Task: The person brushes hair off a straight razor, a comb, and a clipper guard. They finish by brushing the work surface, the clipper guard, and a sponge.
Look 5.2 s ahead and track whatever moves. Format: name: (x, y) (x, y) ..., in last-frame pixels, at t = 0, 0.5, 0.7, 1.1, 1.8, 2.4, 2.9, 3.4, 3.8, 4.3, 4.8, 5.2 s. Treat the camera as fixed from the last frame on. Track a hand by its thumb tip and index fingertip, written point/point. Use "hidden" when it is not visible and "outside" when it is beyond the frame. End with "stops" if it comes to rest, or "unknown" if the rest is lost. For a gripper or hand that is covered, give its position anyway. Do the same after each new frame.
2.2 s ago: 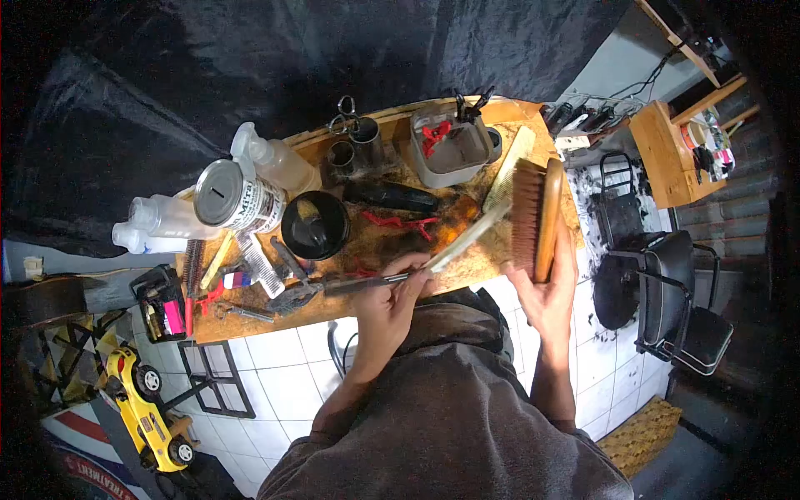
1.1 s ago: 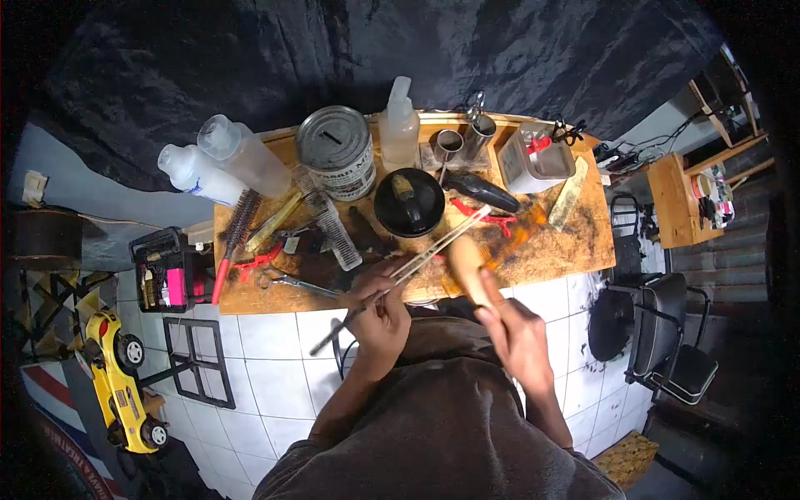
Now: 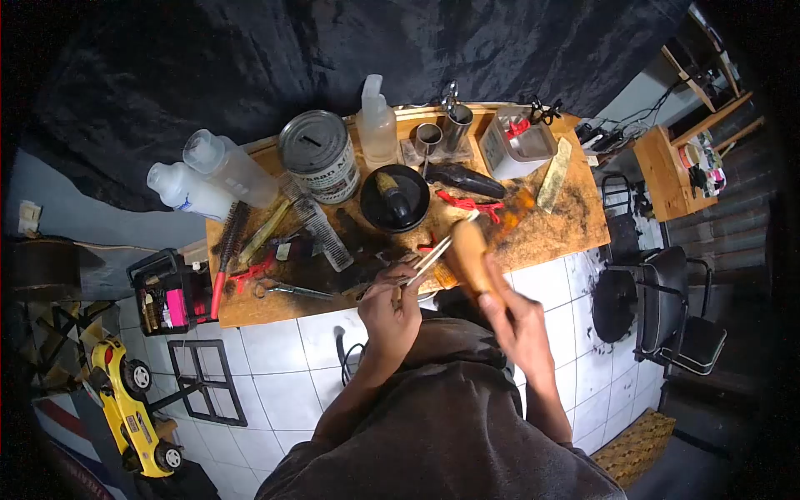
wooden bristle brush: (474, 260) (503, 259) (561, 215) (592, 236) (619, 185) (601, 206) (605, 215) (612, 219) (639, 187) (639, 194) (611, 208) (606, 222)
white-handled straight razor: (425, 262) (490, 221) (510, 219) (584, 195) (600, 208) (596, 212) (598, 216) (601, 220) (602, 210) (603, 221) (599, 197) (600, 196)
left hand: (415, 278)/(408, 276) (458, 254)/(453, 248) (497, 237)/(492, 234) (558, 212)/(554, 209) (589, 210)/(591, 211) (587, 205)/(594, 209) (595, 209)/(603, 217) (600, 213)/(604, 219) (590, 209)/(594, 216) (599, 224)/(600, 226) stops
right hand: (486, 299)/(491, 262) (522, 296)/(518, 262) (569, 246)/(572, 217) (591, 265)/(602, 232) (610, 218)/(625, 188) (608, 233)/(609, 195) (608, 239)/(609, 204) (610, 232)/(615, 206) (645, 200)/(643, 187) (637, 214)/(643, 199) (618, 231)/(623, 212) (620, 243)/(621, 221)

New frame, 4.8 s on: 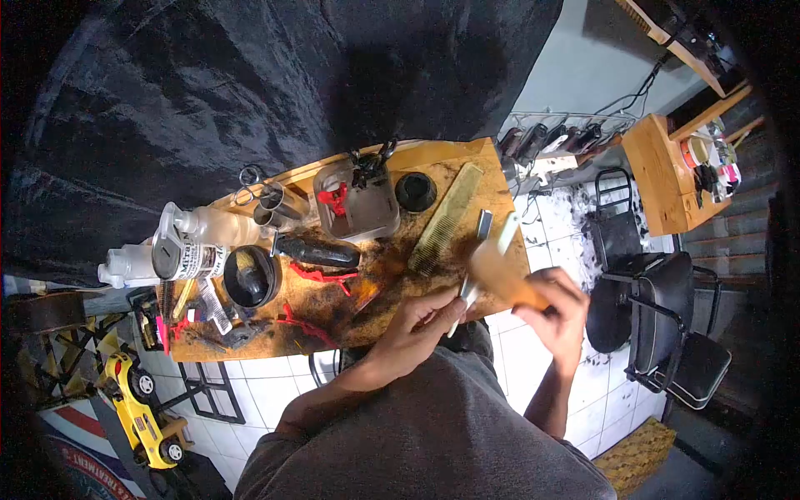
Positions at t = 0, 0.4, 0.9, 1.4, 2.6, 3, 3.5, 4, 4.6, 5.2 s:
wooden bristle brush: (505, 279) (489, 302) (493, 315) (532, 236) (509, 265) (539, 217) (510, 230) (485, 307) (466, 336) (481, 326)
white-handled straight razor: (481, 265) (487, 261) (434, 241) (460, 253) (447, 254) (461, 257) (449, 263) (458, 260) (444, 251) (456, 261)
left hand: (462, 305)/(474, 304) (459, 308)/(471, 305) (454, 296)/(462, 274) (438, 290)/(450, 280) (448, 302)/(452, 277) (454, 305)/(461, 281) (444, 293)/(461, 280) (445, 296)/(458, 279) (445, 286)/(459, 264) (446, 305)/(464, 277)
right hand: (510, 313)/(526, 284) (507, 333)/(517, 299) (501, 345)/(510, 307) (528, 281)/(538, 259) (515, 293)/(517, 278) (537, 255)/(546, 240) (520, 271)/(525, 251) (506, 340)/(513, 307) (499, 360)/(502, 329) (507, 353)/(510, 317)

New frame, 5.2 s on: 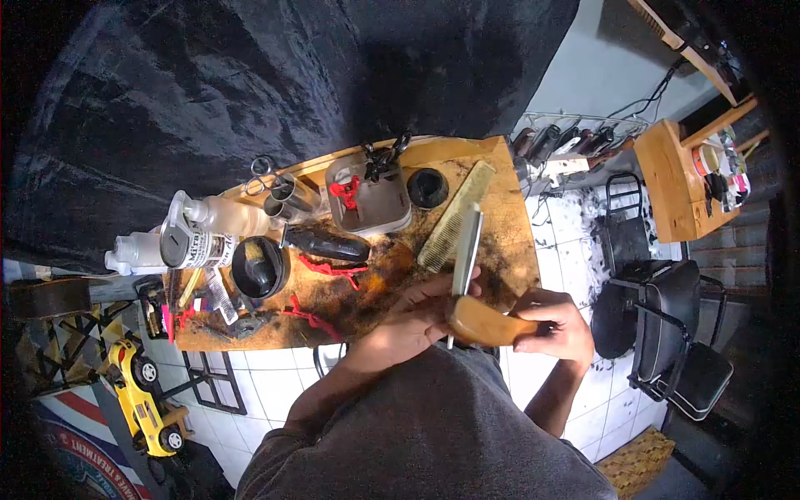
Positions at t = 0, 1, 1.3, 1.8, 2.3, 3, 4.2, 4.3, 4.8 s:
wooden bristle brush: (489, 325) (479, 217) (458, 214) (443, 182) (443, 174) (450, 171) (524, 171) (526, 169) (553, 179)
white-handled straight razor: (466, 259) (441, 277) (421, 291) (289, 218) (330, 153) (350, 157) (360, 161) stops
large cream comb: (454, 216) (454, 216) (454, 216) hidden hidden hidden (462, 208) (465, 209) (476, 224)
left hand: (455, 303)/(473, 275) (425, 305)/(430, 269) (413, 301)/(411, 265) (301, 220)/(287, 210) (338, 168)/(329, 155) (348, 176)/(335, 149) (430, 274)/(435, 248) (430, 273)/(435, 248) (439, 264)/(438, 243)
right hand: (513, 353)/(517, 317) (442, 268)/(457, 245) (426, 261)/(438, 244) (411, 232)/(419, 214) (418, 215)/(426, 199) (427, 209)/(435, 197) (509, 179)/(511, 170) (508, 177)/(512, 169) (530, 183)/(534, 183)

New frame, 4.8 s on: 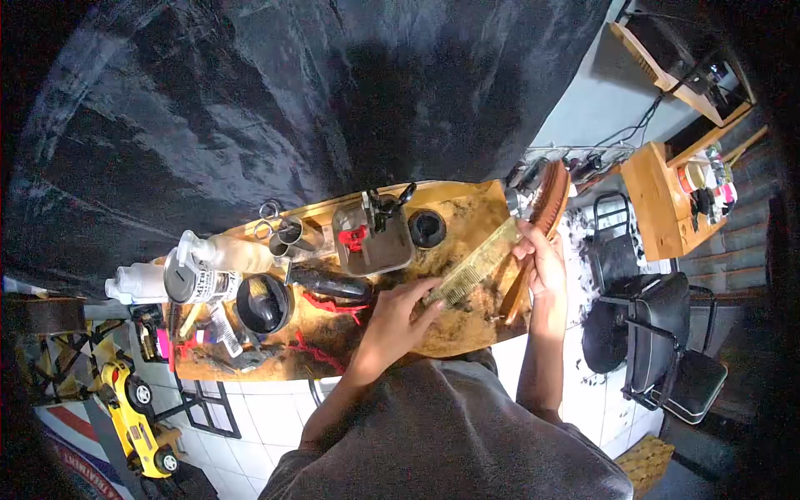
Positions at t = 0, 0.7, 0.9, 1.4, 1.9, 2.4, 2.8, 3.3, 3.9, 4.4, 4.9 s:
wooden bristle brush: (545, 219) (553, 237) (492, 280) (506, 271) (515, 269) (524, 289) (453, 319) (431, 335) (532, 372) (544, 388) (501, 400)
large cream comb: (474, 265) (474, 285) (457, 293) (435, 308) (428, 323) (414, 334) (380, 348) (385, 351) (418, 377) (459, 353) (414, 365)
left hand: (440, 303)/(438, 282) (442, 302)/(447, 301) (430, 304)/(432, 300) (402, 323)/(409, 316) (393, 337)/(400, 326) (382, 331)/(392, 323) (366, 342)/(376, 333) (366, 346)/(376, 339) (390, 362)/(398, 340) (392, 338)/(391, 338) (418, 345)/(448, 332)
right hand: (523, 223)/(527, 223) (528, 257)/(529, 250) (498, 319)/(501, 292) (505, 304)/(515, 279) (512, 301)/(528, 277) (506, 323)/(532, 301) (443, 356)/(469, 335) (420, 376)/(446, 350) (495, 378)/(508, 375) (515, 383)/(517, 388) (474, 411)/(473, 400)

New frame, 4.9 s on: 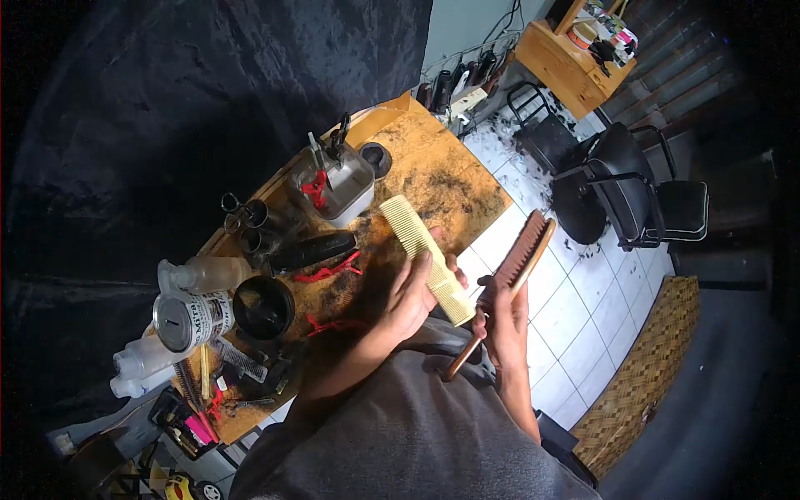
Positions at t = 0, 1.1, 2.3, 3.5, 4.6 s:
wooden bristle brush: (521, 261) (389, 350) (372, 343) (430, 267) (441, 295)
large cream comb: (428, 260) (373, 304) (352, 321) (413, 252) (414, 234)
left hand: (421, 250)/(439, 231) (348, 291)/(378, 295) (313, 302)/(361, 297) (396, 262)/(416, 237) (397, 243)/(408, 228)
right hand: (505, 284)/(497, 278) (419, 368)/(413, 335) (391, 371)/(397, 335) (468, 275)/(459, 252) (481, 284)/(462, 252)

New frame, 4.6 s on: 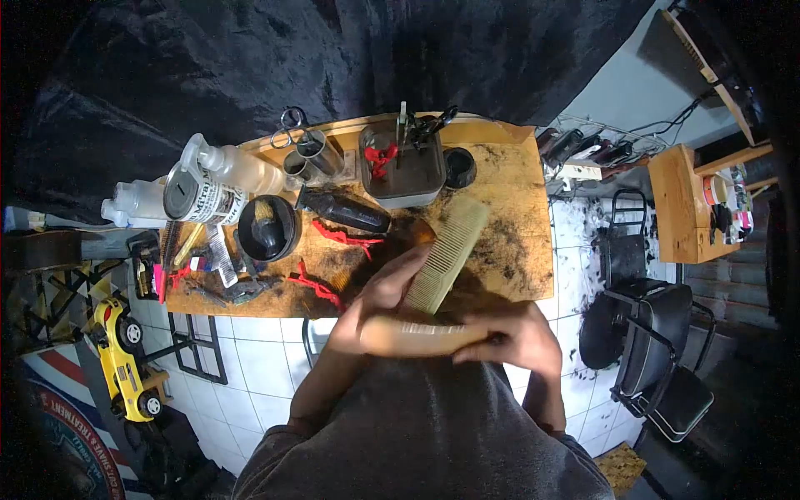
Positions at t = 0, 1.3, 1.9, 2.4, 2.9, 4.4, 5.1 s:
wooden bristle brush: (425, 336) (484, 269) (465, 312) (466, 298) (484, 296) (481, 288) (437, 354)
large cream comb: (444, 265) (453, 243) (453, 220) (457, 226) (454, 254) (449, 247) (448, 246)
left hand: (423, 262)/(443, 255) (425, 248)/(455, 254) (416, 227)/(452, 232) (416, 229)/(452, 237) (447, 278)/(477, 245) (428, 229)/(459, 232) (437, 220)/(469, 223)
right hand: (467, 354)/(473, 314) (500, 314)/(510, 282) (490, 343)/(494, 310) (489, 337)/(493, 302) (506, 332)/(513, 291) (490, 327)/(497, 298) (475, 367)/(474, 336)

